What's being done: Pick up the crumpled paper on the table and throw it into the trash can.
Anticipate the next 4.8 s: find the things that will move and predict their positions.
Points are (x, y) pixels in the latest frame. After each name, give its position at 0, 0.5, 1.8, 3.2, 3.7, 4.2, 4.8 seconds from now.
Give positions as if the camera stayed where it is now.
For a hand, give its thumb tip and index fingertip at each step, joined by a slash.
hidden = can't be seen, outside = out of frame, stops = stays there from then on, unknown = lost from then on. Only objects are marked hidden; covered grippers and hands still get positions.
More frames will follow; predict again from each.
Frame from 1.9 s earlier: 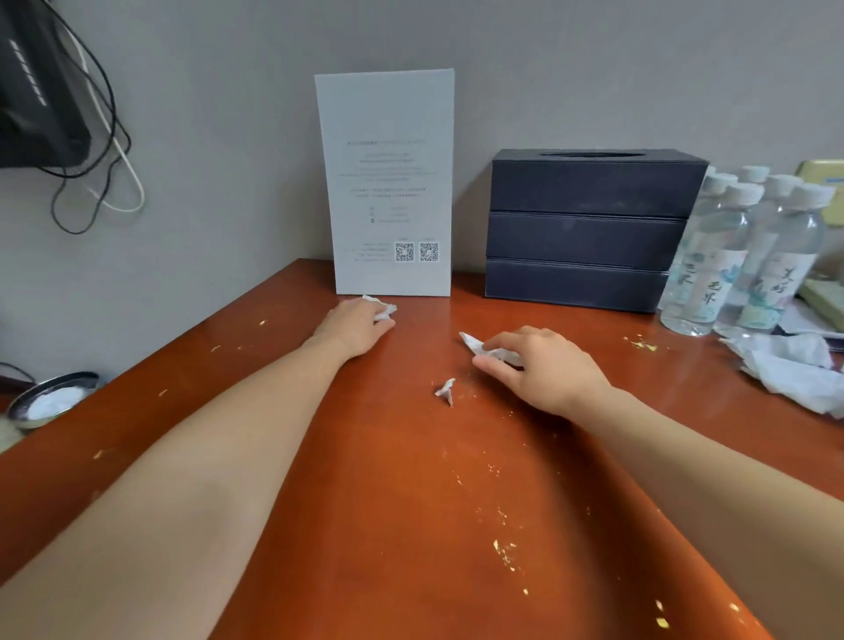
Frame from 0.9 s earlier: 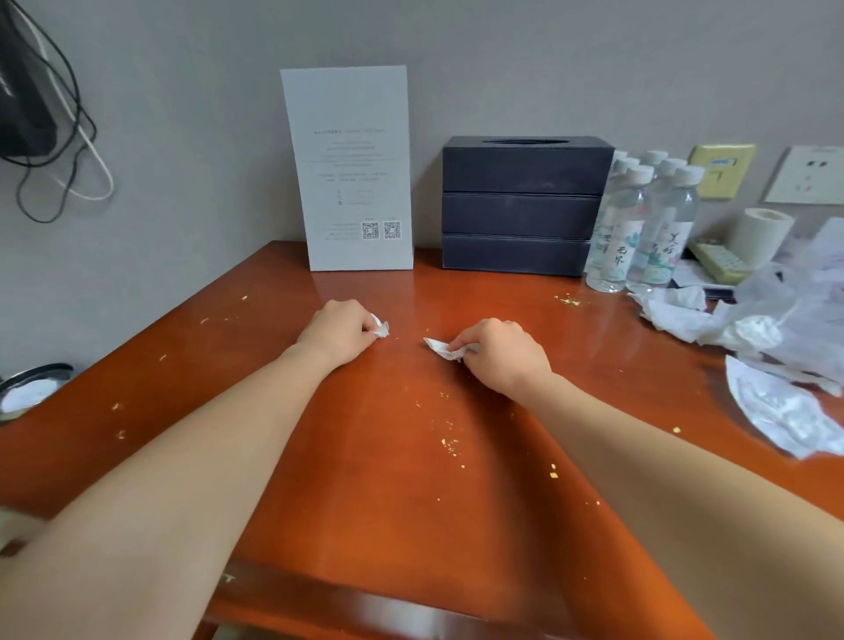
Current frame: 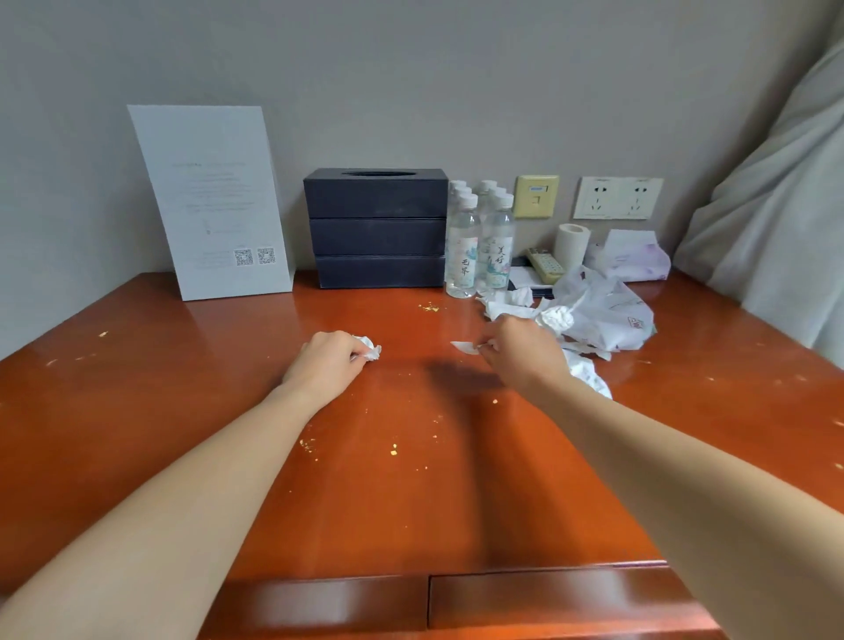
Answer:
small crumpled white tissue: (369, 348) (486, 300) (411, 441) outside hidden hidden hidden
twisted white tissue: (467, 347) (575, 339) hidden hidden hidden hidden hidden
wrinkled white tissue sheet: (588, 373) (588, 373) (507, 434) outside outside stops
left hand: (366, 352)/(373, 346) (481, 306)/(473, 326) (398, 441)/(396, 427) outside outside outside outside
right hand: (490, 342)/(482, 346) (592, 329)/(577, 331) (541, 447)/(509, 434) outside outside outside outside

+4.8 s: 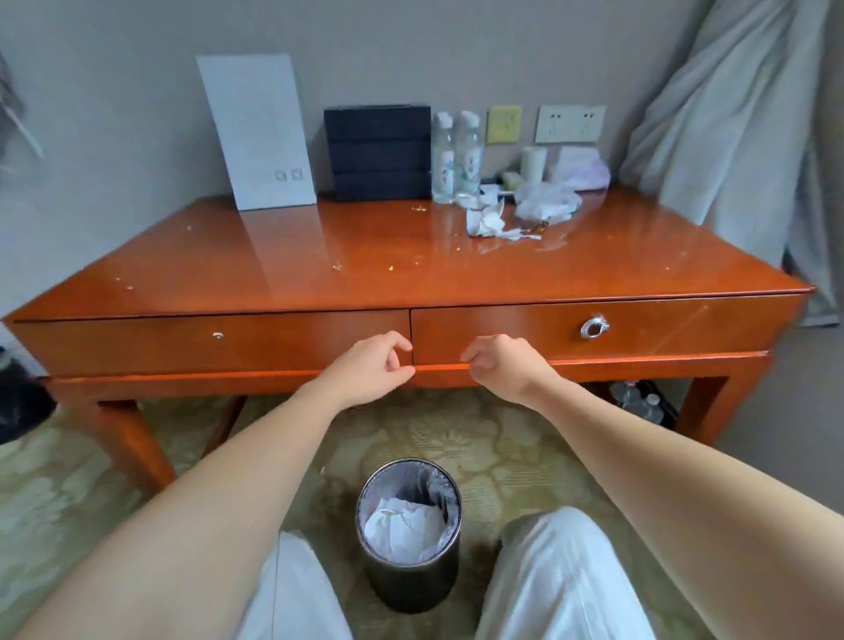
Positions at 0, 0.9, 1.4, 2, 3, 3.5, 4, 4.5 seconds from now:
large crumpled white tissue: (485, 222) (485, 222) (484, 218) (467, 240) (418, 244) (377, 340) (351, 452) (368, 490)
white plastic bag: (546, 203) (546, 203) (531, 204) (523, 222) (478, 249) (445, 303) (404, 437) (406, 491)
left hand: (413, 367)/(412, 348) (480, 202)/(475, 188) (489, 205)/(469, 220) (456, 237)/(450, 240) (399, 231)/(403, 229) (361, 318)/(363, 311) (332, 434)/(337, 430) (359, 486)/(358, 481)
right hand: (478, 367)/(461, 360) (495, 226)/(533, 201) (512, 223)/(522, 217) (500, 242)/(520, 251) (502, 245)/(492, 245) (460, 334)/(445, 325) (433, 444)/(415, 432) (430, 482)/(430, 485)

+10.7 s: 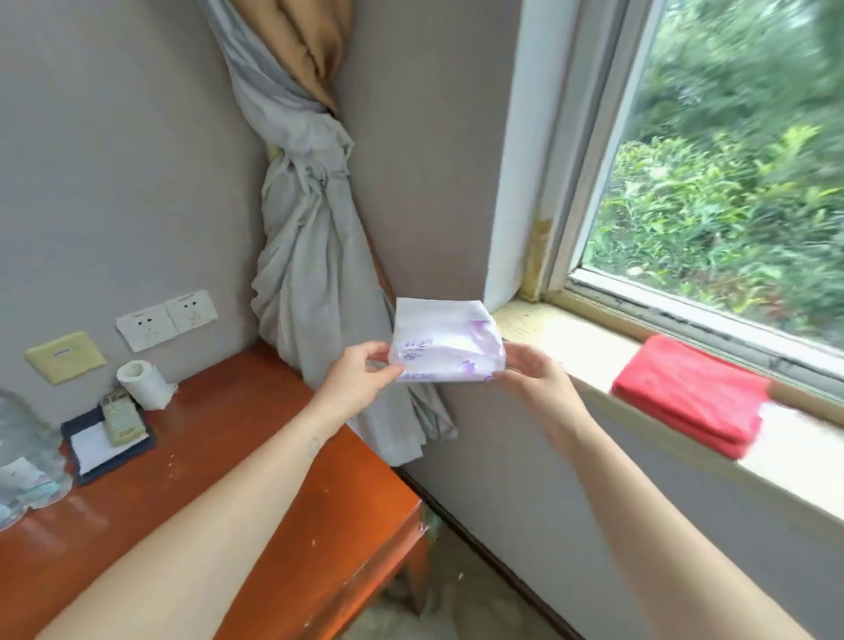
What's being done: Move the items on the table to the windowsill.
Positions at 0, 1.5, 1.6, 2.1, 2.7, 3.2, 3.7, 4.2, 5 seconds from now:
purple and white tissue pack: (446, 342) (558, 327) (560, 323) (543, 319) stops
folded red cloth: (691, 392) (691, 392) (691, 392) (698, 392) (650, 413) (447, 478) (359, 508) (351, 501) (345, 489)
left hand: (400, 366)/(395, 350) (566, 329)/(546, 301) (586, 335)/(574, 305) (647, 375)/(622, 353) (611, 410)/(616, 400) (401, 505)/(404, 472) (330, 554)/(316, 526) (317, 529)/(283, 520) (181, 442)/(154, 439)
right hand: (489, 376)/(484, 353) (647, 361)/(645, 341) (682, 372)/(677, 351) (747, 426)/(763, 419) (676, 422)/(684, 423) (476, 480)/(480, 458) (384, 498)/(385, 470) (388, 468)/(381, 447) (248, 409)/(238, 400)

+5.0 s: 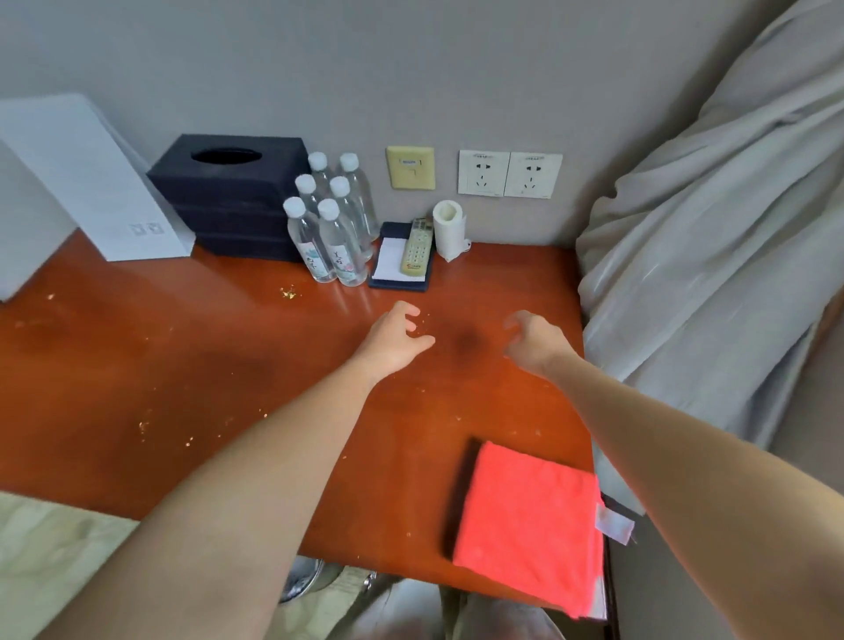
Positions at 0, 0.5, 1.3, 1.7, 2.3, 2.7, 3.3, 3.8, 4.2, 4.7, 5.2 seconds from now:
white paper roll: (450, 230) (450, 230) (487, 200) (684, 235) hidden hidden outside outside outside outside hidden
left hand: (433, 335)/(418, 310) (420, 241)/(417, 228) (470, 210)/(468, 190) (647, 268)/(649, 224) outside unknown
right hand: (507, 346)/(505, 323) (464, 254)/(470, 247) (493, 201)/(492, 201) (704, 269)/(710, 250) unknown

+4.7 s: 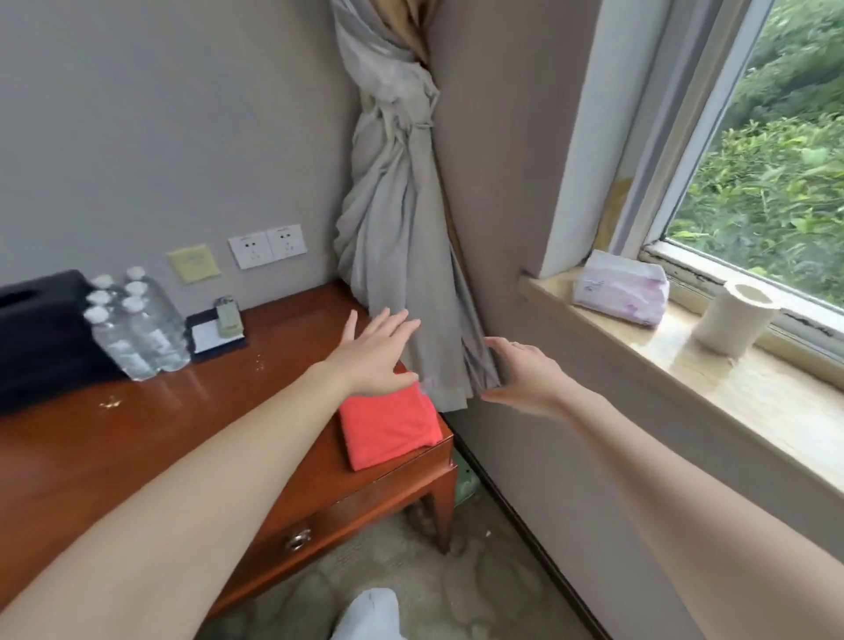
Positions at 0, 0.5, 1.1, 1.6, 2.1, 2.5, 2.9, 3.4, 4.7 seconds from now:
dark notepad holder with white paper: (212, 334) (212, 334) (212, 334) (212, 334) (237, 336) (246, 301) (272, 271) (328, 254) (576, 346)
beige remote control: (228, 317) (228, 317) (228, 317) (228, 317) (246, 317) (267, 290) (306, 249) (368, 239) (640, 369)
left hand: (418, 374)/(416, 315) (226, 350)/(215, 311) (205, 324)/(190, 306) (222, 327)/(199, 327) (231, 336)/(214, 343) (235, 302)/(218, 289) (258, 274)/(241, 260) (311, 255)/(301, 235) (554, 340)/(580, 309)
right hand: (479, 393)/(486, 335) (301, 352)/(298, 313) (258, 324)/(258, 308) (242, 319)/(249, 323) (241, 319)/(251, 322) (264, 288)/(271, 290) (302, 250)/(303, 253) (361, 243)/(361, 249) (627, 381)/(628, 379)

